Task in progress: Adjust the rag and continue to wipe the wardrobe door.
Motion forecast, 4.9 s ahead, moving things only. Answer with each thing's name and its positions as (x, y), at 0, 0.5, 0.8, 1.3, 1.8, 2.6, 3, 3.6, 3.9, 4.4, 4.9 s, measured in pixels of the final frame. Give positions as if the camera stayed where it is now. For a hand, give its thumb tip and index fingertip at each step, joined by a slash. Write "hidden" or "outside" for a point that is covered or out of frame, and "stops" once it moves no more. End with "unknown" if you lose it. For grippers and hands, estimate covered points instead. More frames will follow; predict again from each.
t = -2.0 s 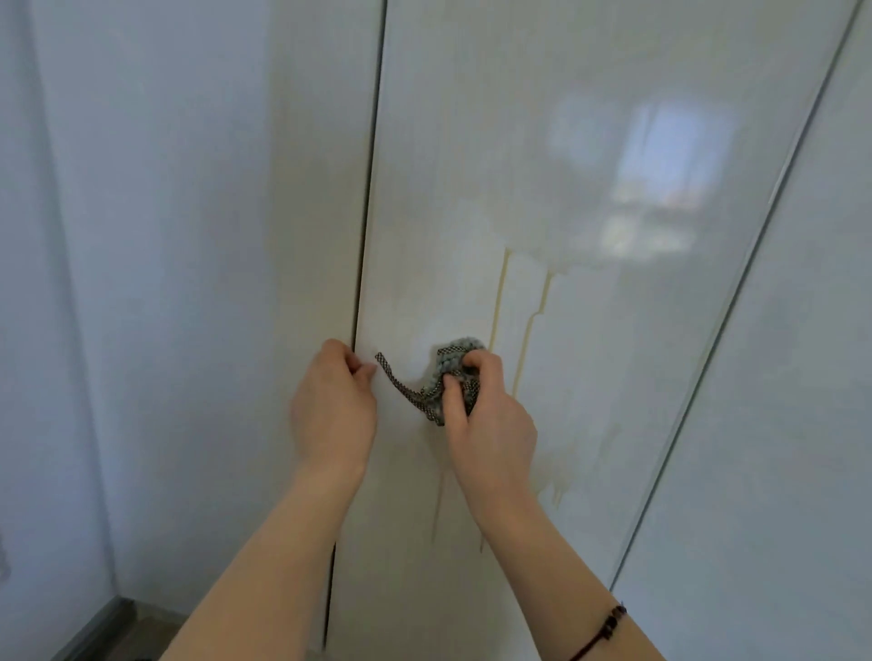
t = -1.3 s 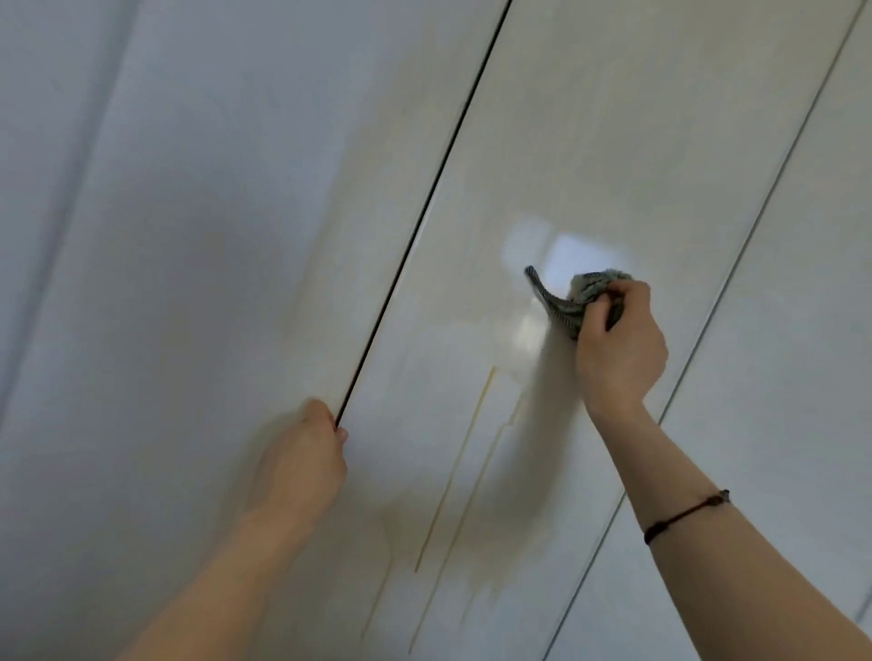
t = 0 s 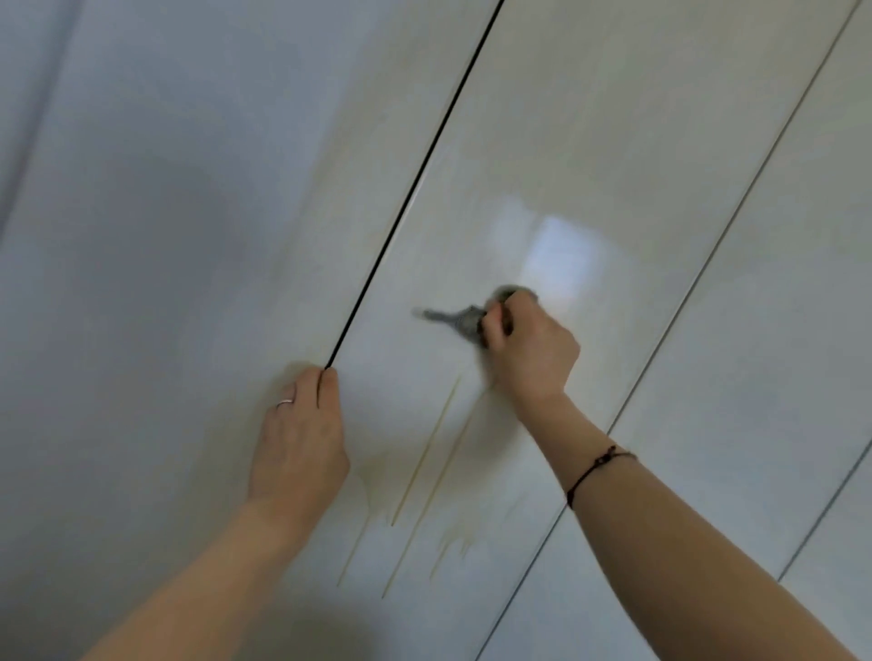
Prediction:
gray-green cleaning rag: (490, 316) (556, 310) (460, 405) (416, 425) (554, 396) (447, 420) (494, 516) (479, 503) (490, 528) (474, 528) (510, 453)
left hand: (300, 442)/(314, 390) (327, 469)/(329, 386) (325, 473)/(330, 388) (345, 470)/(333, 381) (322, 478)/(329, 389) (310, 484)/(330, 394) (319, 484)/(334, 391) (324, 479)/(336, 383) stops
right hand: (494, 308)/(508, 318) (571, 296)/(577, 311) (458, 387)/(483, 395) (420, 408)/(441, 424) (566, 387)/(571, 395) (424, 422)/(454, 417) (487, 525)/(501, 516) (473, 510)/(488, 503) (481, 531)/(492, 527) (469, 540)/(482, 527) (507, 459)/(517, 452)

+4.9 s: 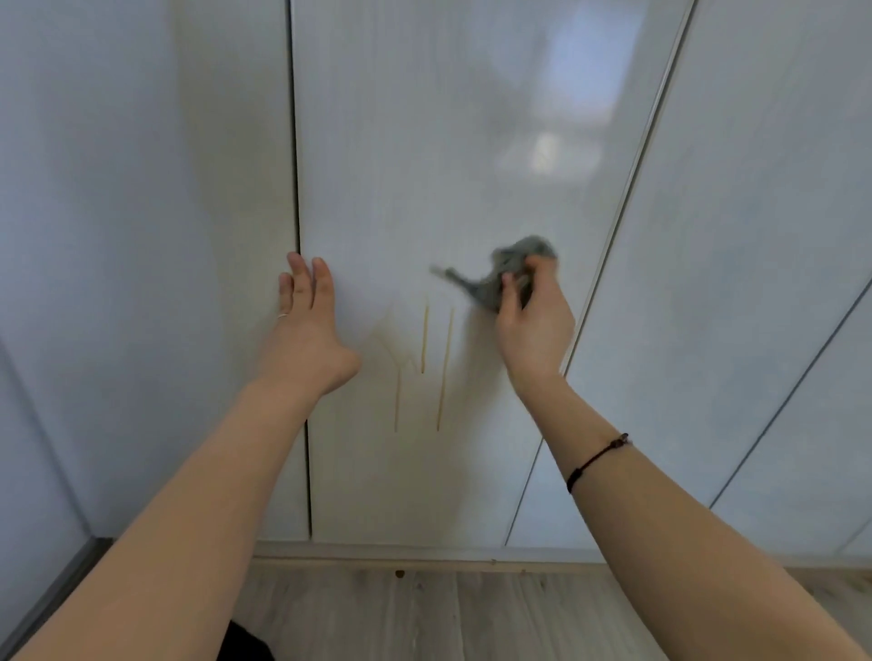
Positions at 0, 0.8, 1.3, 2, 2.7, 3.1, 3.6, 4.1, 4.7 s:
gray-green cleaning rag: (512, 273) (543, 371) (533, 364) (439, 412) (475, 270) (414, 357) (373, 354) (337, 409) (338, 429)
left hand: (335, 349)/(313, 259) (339, 343)/(313, 260) (334, 346)/(313, 258) (320, 340)/(311, 259) (316, 344)/(310, 257) (312, 343)/(307, 256) (291, 348)/(309, 256) (278, 357)/(310, 267) (268, 421)/(294, 342)
right hand: (511, 280)/(521, 270) (546, 379)/(554, 370) (535, 372)/(539, 364) (438, 422)/(445, 405) (478, 283)/(486, 272) (415, 367)/(422, 356) (373, 361)/(383, 349) (337, 400)/(349, 380) (342, 423)/(347, 410)

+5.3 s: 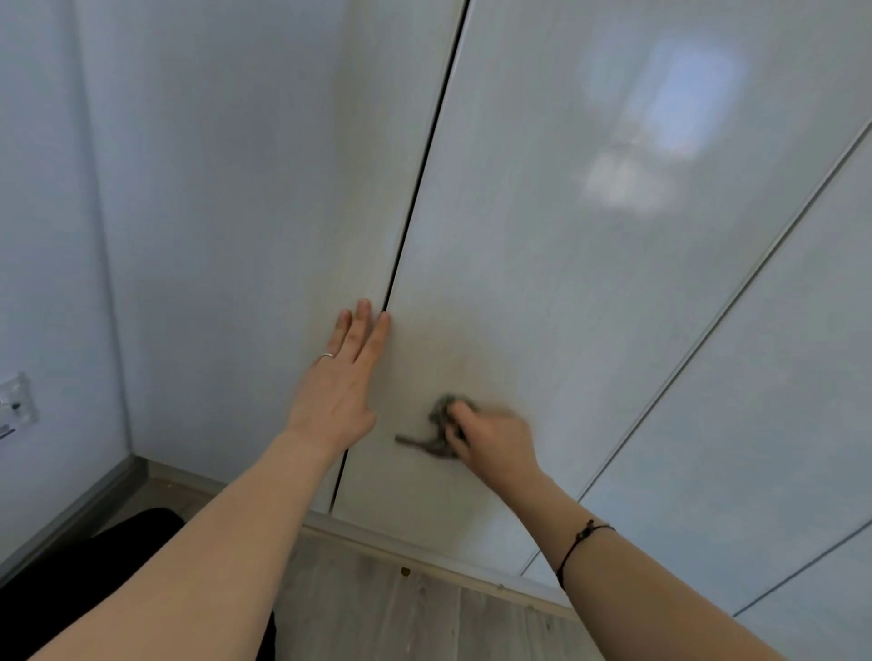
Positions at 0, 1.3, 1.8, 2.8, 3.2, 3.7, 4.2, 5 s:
gray-green cleaning rag: (446, 425) (487, 397) (542, 419) (628, 435) (711, 474) (671, 474) (668, 447) (498, 436)
left hand: (351, 399)/(380, 312) (369, 392)/(377, 316) (369, 389)/(377, 316) (386, 388)/(375, 320) (380, 381)/(375, 317) (383, 383)/(374, 315) (383, 380)/(373, 314) (383, 388)/(375, 311)
right hand: (454, 426)/(463, 418) (494, 398)/(505, 392) (552, 423)/(563, 417) (639, 446)/(640, 436) (732, 491)/(731, 483) (695, 480)/(699, 484) (693, 454)/(688, 452) (506, 427)/(515, 418)

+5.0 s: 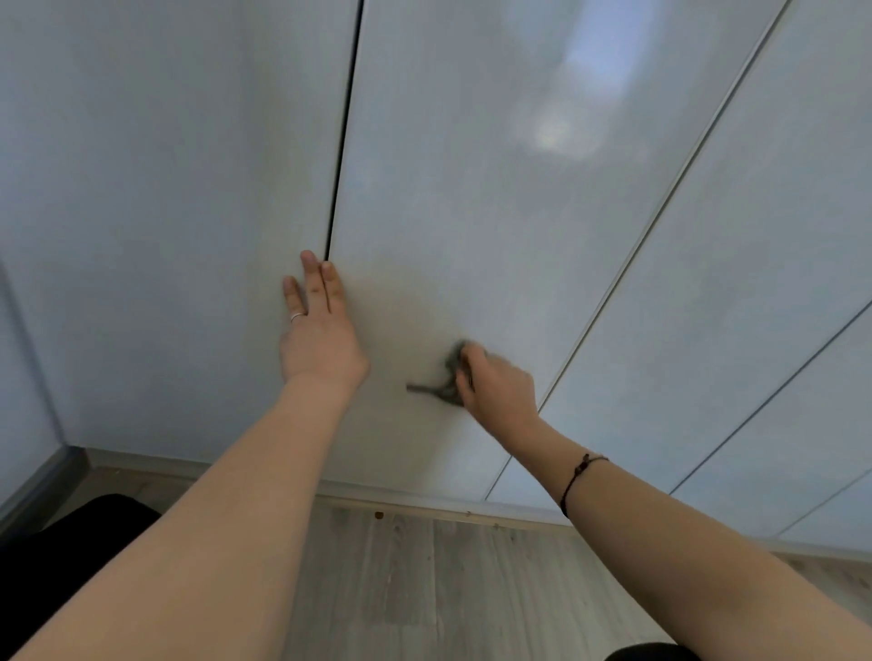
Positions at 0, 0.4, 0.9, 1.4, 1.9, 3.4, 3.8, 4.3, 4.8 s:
gray-green cleaning rag: (455, 375) (468, 342) (489, 294) (470, 496) (289, 441) (471, 481) (464, 480) (431, 484) (379, 426)
left hand: (338, 341)/(320, 262) (342, 345)/(322, 264) (336, 350)/(325, 272) (306, 377)/(314, 304) (287, 378)/(311, 313) (303, 388)/(311, 314) stops
right hand: (462, 366)/(469, 357) (478, 337)/(488, 330) (493, 289)/(505, 285) (480, 492)/(466, 477) (297, 433)/(297, 412) (480, 474)/(474, 464) (474, 474)/(471, 471) (440, 476)/(440, 470) (390, 423)/(386, 412)

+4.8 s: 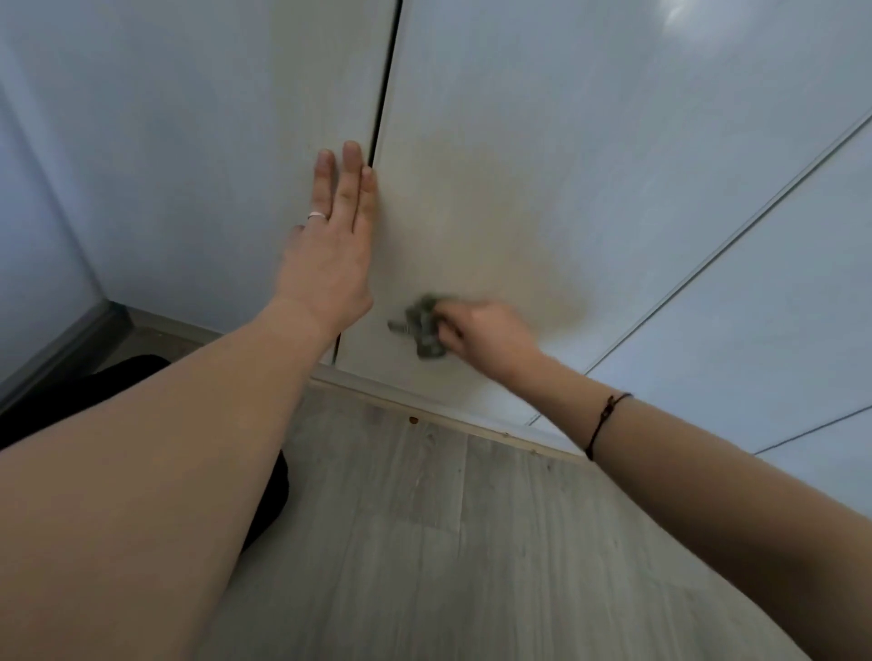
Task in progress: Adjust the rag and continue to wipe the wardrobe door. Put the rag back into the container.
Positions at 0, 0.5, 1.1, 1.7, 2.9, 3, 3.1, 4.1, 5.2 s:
gray-green cleaning rag: (426, 327) (483, 435) (388, 386) (320, 357) (349, 344) (351, 351) (345, 311) (527, 401) (498, 357)
left hand: (345, 266)/(359, 170) (339, 253)/(361, 168) (323, 247)/(361, 164) (331, 233)/(359, 165) (311, 228)/(367, 160) (315, 228)/(368, 158) (318, 232)/(367, 159) (336, 269)/(331, 264) (459, 364)/(445, 321)
right hand: (440, 324)/(436, 312) (497, 432)/(495, 424) (399, 385)/(397, 377) (336, 348)/(337, 342) (365, 340)/(359, 331) (369, 341)/(365, 334) (360, 299)/(356, 286) (547, 402)/(544, 393) (525, 365)/(514, 348)

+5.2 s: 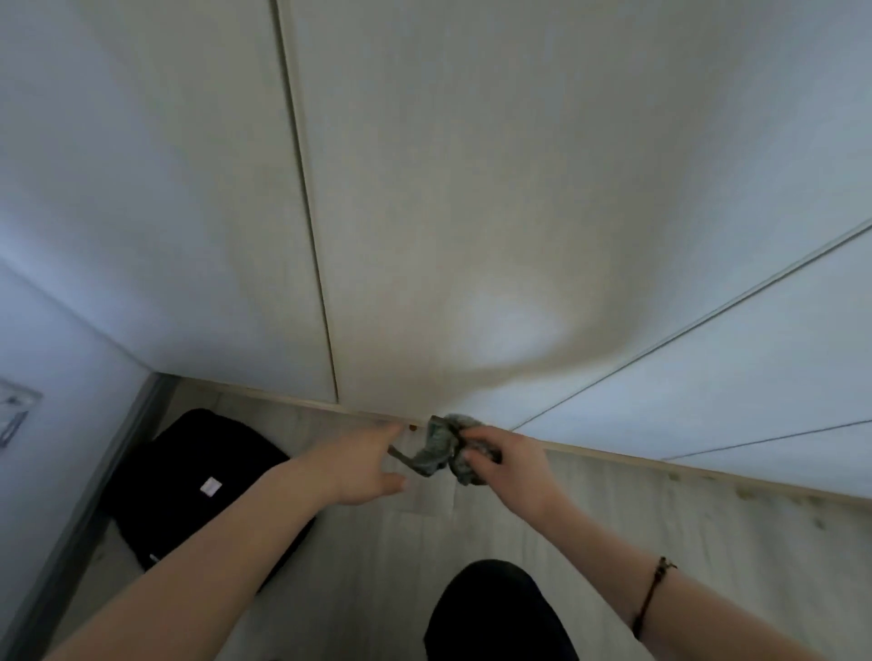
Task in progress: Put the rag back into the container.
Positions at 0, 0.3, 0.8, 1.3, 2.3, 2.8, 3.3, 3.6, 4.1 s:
gray-green cleaning rag: (447, 447) (563, 424) hidden hidden hidden hidden hidden hidden hidden
left hand: (407, 479)/(404, 422) (557, 509)/(485, 443) unknown
right hand: (466, 454)/(460, 435) (580, 484)/(519, 382) unknown

